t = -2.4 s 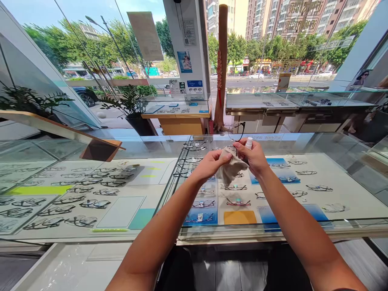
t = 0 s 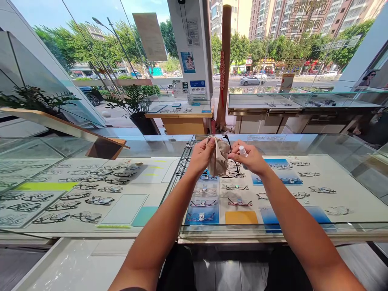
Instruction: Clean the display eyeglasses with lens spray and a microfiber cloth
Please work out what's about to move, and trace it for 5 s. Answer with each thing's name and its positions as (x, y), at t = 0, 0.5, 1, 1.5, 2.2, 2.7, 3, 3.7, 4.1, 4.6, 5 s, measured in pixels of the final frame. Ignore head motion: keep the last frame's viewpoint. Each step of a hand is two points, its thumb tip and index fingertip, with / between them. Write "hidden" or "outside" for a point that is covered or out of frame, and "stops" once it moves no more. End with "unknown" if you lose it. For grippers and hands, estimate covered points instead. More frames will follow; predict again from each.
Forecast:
small white lens spray bottle: (243, 154) (243, 158) (242, 161) (244, 162) (244, 160) (242, 161) (251, 155) (252, 161) (277, 142) (285, 104) (290, 110)
beige microfiber cloth: (218, 157) (220, 157) (220, 167) (223, 168) (223, 166) (223, 164) (208, 161) (215, 156) (212, 154) (205, 142) (197, 127)
black half-rim eyeglasses: (229, 155) (228, 155) (231, 160) (232, 160) (232, 158) (231, 157) (240, 148) (240, 158) (238, 151) (221, 75) (226, 84)
left hand: (216, 138)/(222, 144) (229, 153)/(226, 146) (224, 145)/(221, 156) (233, 155)/(220, 159) (233, 154)/(224, 154) (213, 139)/(216, 151) (209, 135)/(208, 142) (237, 167)/(231, 140) (234, 159)/(221, 136) unknown
right hand: (228, 156)/(231, 158) (227, 157)/(233, 160) (228, 165)/(238, 168) (229, 166)/(238, 170) (230, 161)/(236, 165) (229, 161)/(232, 165) (243, 150)/(242, 157) (243, 159)/(244, 167) (282, 122)/(274, 131) (259, 94)/(267, 66) (253, 107)/(270, 70)

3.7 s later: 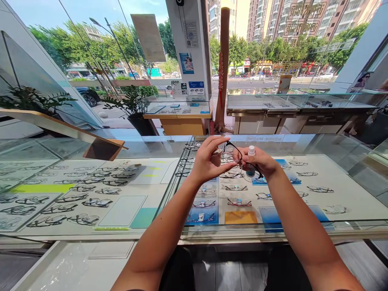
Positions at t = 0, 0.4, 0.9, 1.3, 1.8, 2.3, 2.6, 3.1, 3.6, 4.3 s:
small white lens spray bottle: (251, 160) (276, 141) (284, 104) (288, 110) (284, 106) (284, 105) (281, 106) (280, 106) stops
beige microfiber cloth: (215, 156) (211, 154) (205, 142) (197, 127) (183, 101) (185, 102) (187, 102) (189, 104) stops
black half-rim eyeglasses: (240, 158) (238, 151) (221, 75) (226, 84) (229, 85) (229, 86) (229, 88) (229, 88) (229, 91) (229, 92)
left hand: (236, 166)/(231, 140) (234, 158)/(221, 136) unknown
right hand: (243, 158)/(243, 166) (280, 121)/(273, 131) (258, 94)/(265, 67) (253, 106)/(269, 70) (253, 103)/(265, 74) (253, 101)/(264, 79) (251, 102)/(260, 79) (251, 103)/(259, 81) (249, 109)/(256, 89) (249, 108)/(257, 89)

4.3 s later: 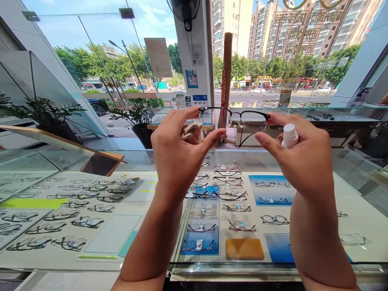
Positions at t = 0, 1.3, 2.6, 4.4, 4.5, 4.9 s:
beige microfiber cloth: (193, 132) (196, 131) (194, 129) (201, 134) stops
left hand: (224, 130)/(208, 112) (224, 130)/(208, 114) (223, 126)/(208, 111) (236, 135)/(218, 105) (232, 132)/(210, 110) (232, 132)/(209, 114)
right hand: (256, 135)/(264, 115) (259, 132)/(271, 106) (256, 130)/(266, 106) (285, 108)/(278, 115) (286, 107)/(277, 115) (278, 110)/(272, 115)

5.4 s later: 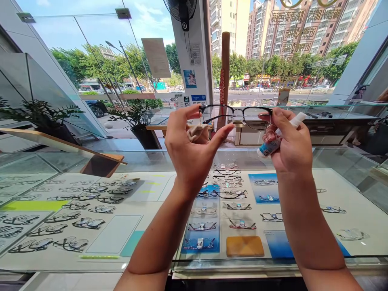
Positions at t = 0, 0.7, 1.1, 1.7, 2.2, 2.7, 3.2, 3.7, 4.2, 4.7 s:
small white lens spray bottle: (280, 136) (279, 136) (280, 136) (280, 137) (273, 142) (263, 141) (206, 165) (198, 168) (198, 155) (199, 156)
beige microfiber cloth: (199, 136) (199, 139) (203, 140) (210, 150) (215, 173) (192, 161) (158, 185) (161, 184) stops
black half-rim eyeglasses: (237, 115) (234, 115) (234, 114) (233, 114) (245, 120) (224, 128) (189, 166) (194, 173) stops
right hand: (274, 108)/(266, 112) (270, 108)/(267, 114) (270, 109)/(270, 115) (274, 109)/(262, 117) (239, 138)/(242, 133) (232, 139)/(236, 138) (202, 167)/(205, 168) (200, 171)/(201, 169) (199, 161)/(200, 160) (200, 161)/(200, 158)

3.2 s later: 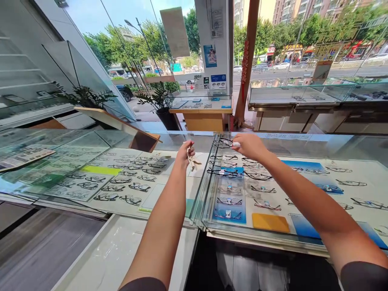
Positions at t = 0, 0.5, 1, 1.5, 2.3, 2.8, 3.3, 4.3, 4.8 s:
small white lens spray bottle: (236, 145) (225, 148) (226, 136) (226, 136) (285, 150) (279, 153) (279, 155) (286, 161) (284, 163)
beige microfiber cloth: (192, 160) (193, 159) (194, 159) (194, 160) (246, 166) (245, 168) (245, 170) (237, 145) (235, 143)
black half-rim eyeglasses: (226, 144) (224, 151) (224, 151) (224, 151) (224, 151) (224, 151) (224, 151) hidden hidden
thin black-framed eyeglasses: hidden hidden (226, 143) (226, 141) (263, 151) (264, 150) (263, 151) (270, 155) (267, 156)
left hand: (195, 138)/(191, 143) (195, 139)/(192, 144) (195, 140)/(191, 144) (194, 142)/(191, 144) (258, 142)/(251, 145) (257, 146)/(251, 154) (264, 152)/(259, 155) (247, 143)/(245, 144) (244, 140)/(239, 141)
right hand: (234, 146)/(235, 147) (227, 151)/(227, 149) (226, 142)/(227, 140) (227, 142)/(227, 139) (273, 151)/(269, 149) (272, 152)/(264, 150) (270, 153)/(263, 152) (275, 155)/(276, 158) (274, 155)/(275, 157)

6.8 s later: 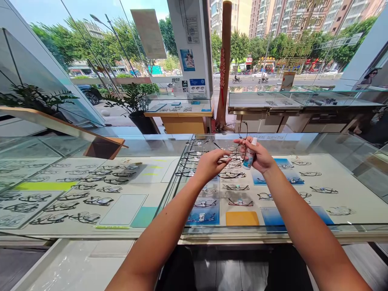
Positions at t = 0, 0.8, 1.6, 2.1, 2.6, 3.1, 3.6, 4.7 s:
small white lens spray bottle: (250, 153) (255, 151) (252, 156) (263, 144) (258, 150) (246, 158) (244, 158) (238, 160)
beige microfiber cloth: (219, 160) (214, 165) (213, 152) (207, 146) (193, 144) (199, 149) (205, 152) (191, 145)
thin black-framed eyeglasses: (242, 140) (246, 143) (233, 151) (232, 147) (200, 136) (211, 140) (225, 142) (206, 132)
left hand: (230, 160)/(230, 158) (223, 148)/(224, 148) (234, 161)/(224, 135) (226, 152)/(213, 132) (210, 140)/(189, 127) (218, 145)/(197, 131) (224, 149)/(204, 135) (208, 139)/(186, 129)
right hand: (244, 142)/(247, 145) (246, 140)/(248, 143) (237, 156)/(238, 159) (259, 138)/(259, 135) (261, 129)/(255, 149) (245, 139)/(245, 163) (243, 142)/(233, 152) (241, 145)/(233, 160)

